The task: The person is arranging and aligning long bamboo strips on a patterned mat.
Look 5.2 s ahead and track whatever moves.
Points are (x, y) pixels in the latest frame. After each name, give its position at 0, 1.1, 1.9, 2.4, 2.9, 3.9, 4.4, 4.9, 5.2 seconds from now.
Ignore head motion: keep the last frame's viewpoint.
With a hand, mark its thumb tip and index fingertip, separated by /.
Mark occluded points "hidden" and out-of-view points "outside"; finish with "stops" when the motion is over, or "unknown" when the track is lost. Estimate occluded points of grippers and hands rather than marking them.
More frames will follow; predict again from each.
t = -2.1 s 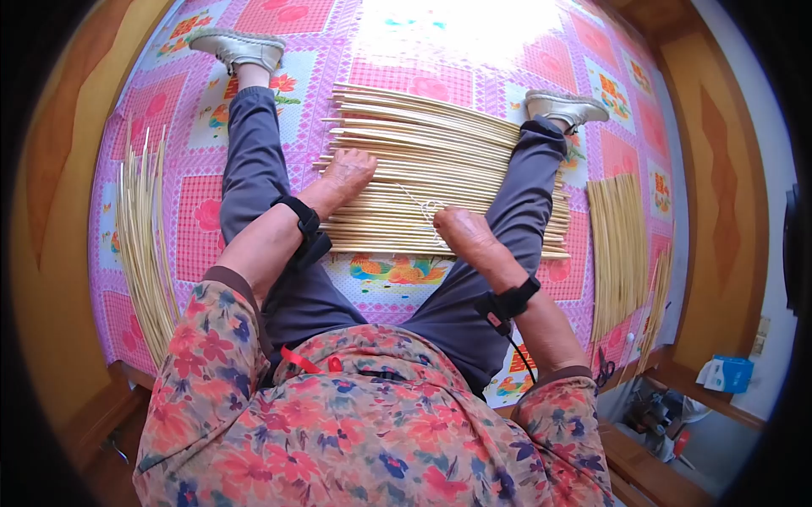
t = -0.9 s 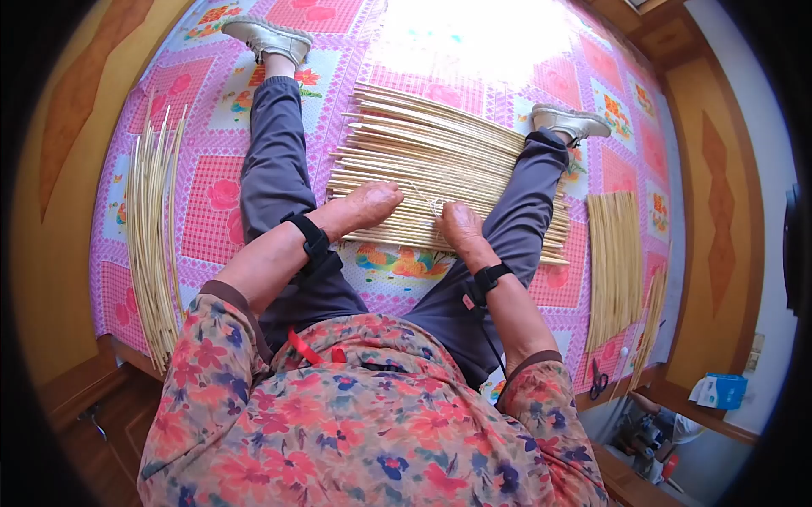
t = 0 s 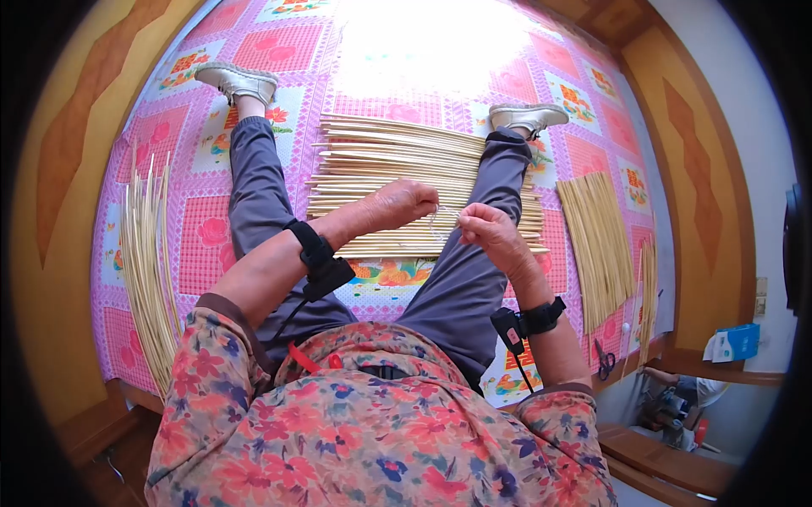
white thread with needle: (445, 218) (482, 223) (504, 205) (498, 206) (517, 206) (385, 215) stops
left hand: (434, 207)/(431, 203) (498, 216)/(509, 209) (450, 176)/(448, 170) (425, 172)/(423, 170) (418, 219)/(416, 215) (351, 191)/(350, 189) stops
right hand: (463, 214)/(461, 217) (477, 230)/(470, 198) (549, 235)/(544, 237) (582, 257)/(579, 256) (632, 199)/(630, 195) (394, 194)/(396, 197) unknown

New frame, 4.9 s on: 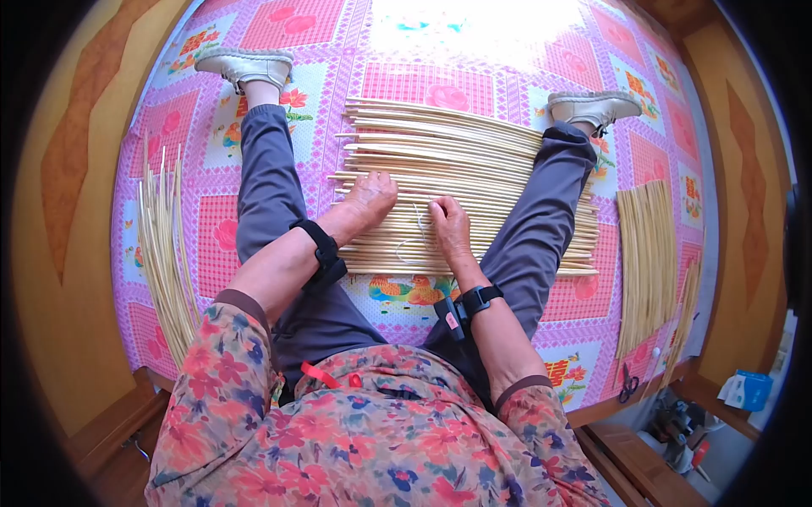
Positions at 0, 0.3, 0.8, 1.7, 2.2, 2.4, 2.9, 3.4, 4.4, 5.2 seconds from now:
white thread with needle: (419, 223) (419, 223) (419, 224) (417, 232) (411, 242) (408, 243) (407, 243) (407, 243) (404, 243) (404, 234)
right hand: (433, 200)/(435, 201) (433, 202)/(434, 204) (431, 198)/(432, 199) (426, 207)/(424, 209) (419, 210)/(420, 211) (416, 214)/(415, 208) (414, 214)/(413, 207) (414, 215)/(413, 207) (412, 211)/(412, 204) (412, 204)/(409, 208)

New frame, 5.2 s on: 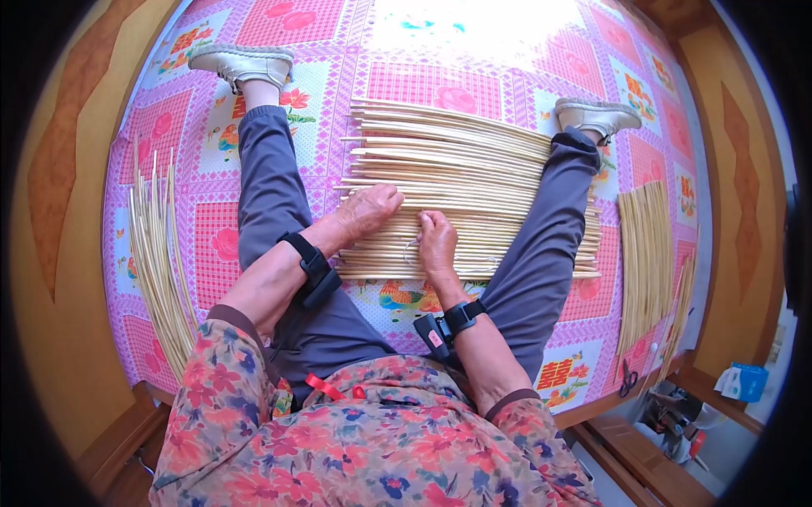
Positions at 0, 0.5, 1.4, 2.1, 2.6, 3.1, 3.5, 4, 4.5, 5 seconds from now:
white thread with needle: (414, 241) (412, 238) (416, 224) (423, 224) (421, 221) (457, 180) (476, 177) (456, 166) stops
left hand: (391, 206)/(392, 200) (393, 206)/(394, 199) (392, 202)/(393, 196) (392, 204)/(394, 197) (391, 201)/(394, 194) (391, 199)/(392, 194) (392, 199)/(394, 192) (392, 204)/(398, 188) (397, 212)/(405, 191) (413, 233)/(407, 199)
right hand: (422, 211)/(418, 213) (422, 199)/(415, 210) (429, 191)/(420, 200) (420, 187)/(424, 189) (497, 98)/(492, 103) (521, 127)/(516, 120) (432, 185)/(436, 183) (453, 140)/(457, 145) (452, 134)/(450, 137) (461, 153)/(458, 158)

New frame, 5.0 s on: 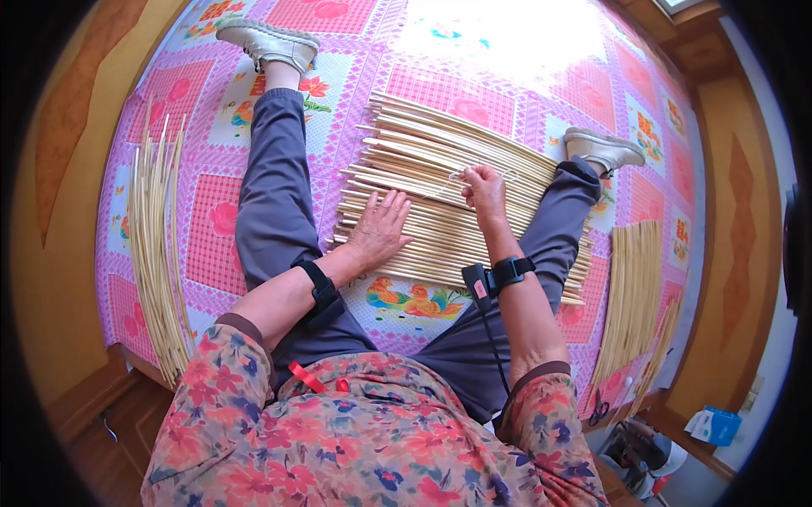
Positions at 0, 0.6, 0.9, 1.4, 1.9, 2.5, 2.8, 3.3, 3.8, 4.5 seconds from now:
white thread with needle: (462, 179) (467, 222) (441, 261) (444, 259) (440, 258) (438, 251) (438, 249) (465, 254) stops
left hand: (409, 235)/(409, 201) (408, 225)/(411, 204) (395, 185)/(394, 184) (397, 189)/(397, 186) (402, 183)/(402, 178) (399, 190)/(409, 183) stops
right hand: (467, 165)/(464, 169) (457, 238)/(458, 241) (459, 266)/(460, 262) (463, 230)/(460, 218) (458, 242)/(459, 245) (444, 219)/(442, 225) (438, 209)/(436, 217) (427, 210)/(428, 203) stops

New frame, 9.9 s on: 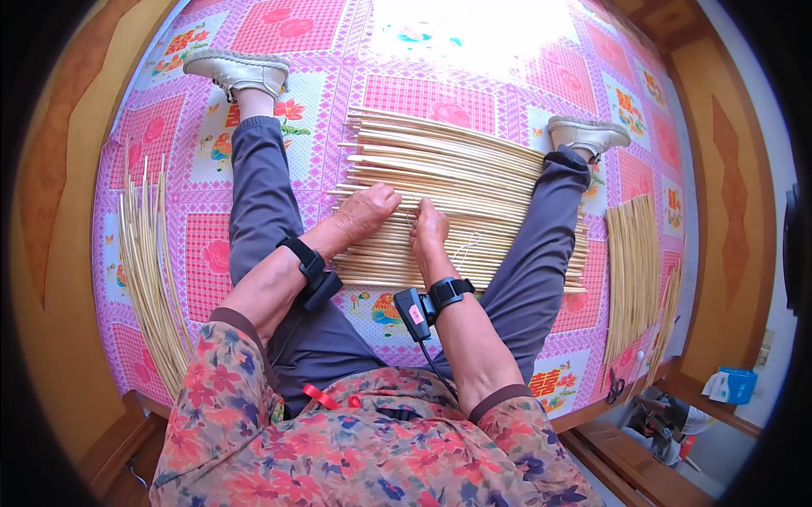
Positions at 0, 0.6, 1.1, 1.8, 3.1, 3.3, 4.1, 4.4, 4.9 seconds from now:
white thread with needle: (466, 248) (464, 244) (442, 247) (470, 179) (487, 188) (488, 188) (489, 188) (494, 187) (492, 202)
left hand: (392, 206)/(392, 200) (390, 206)/(392, 199) (390, 206)/(390, 200) (389, 207)/(391, 201) (388, 210)/(396, 195) (387, 209)/(397, 193) (404, 229)/(409, 200) (407, 236)/(408, 203) (405, 237)/(406, 212)
right hand: (421, 195)/(416, 207) (424, 196)/(415, 208) (413, 188)/(418, 190) (649, 81)/(647, 91) (434, 175)/(438, 177) (434, 171)/(438, 175) (436, 166)/(438, 170) (445, 173)/(447, 176) (449, 221)/(451, 222)

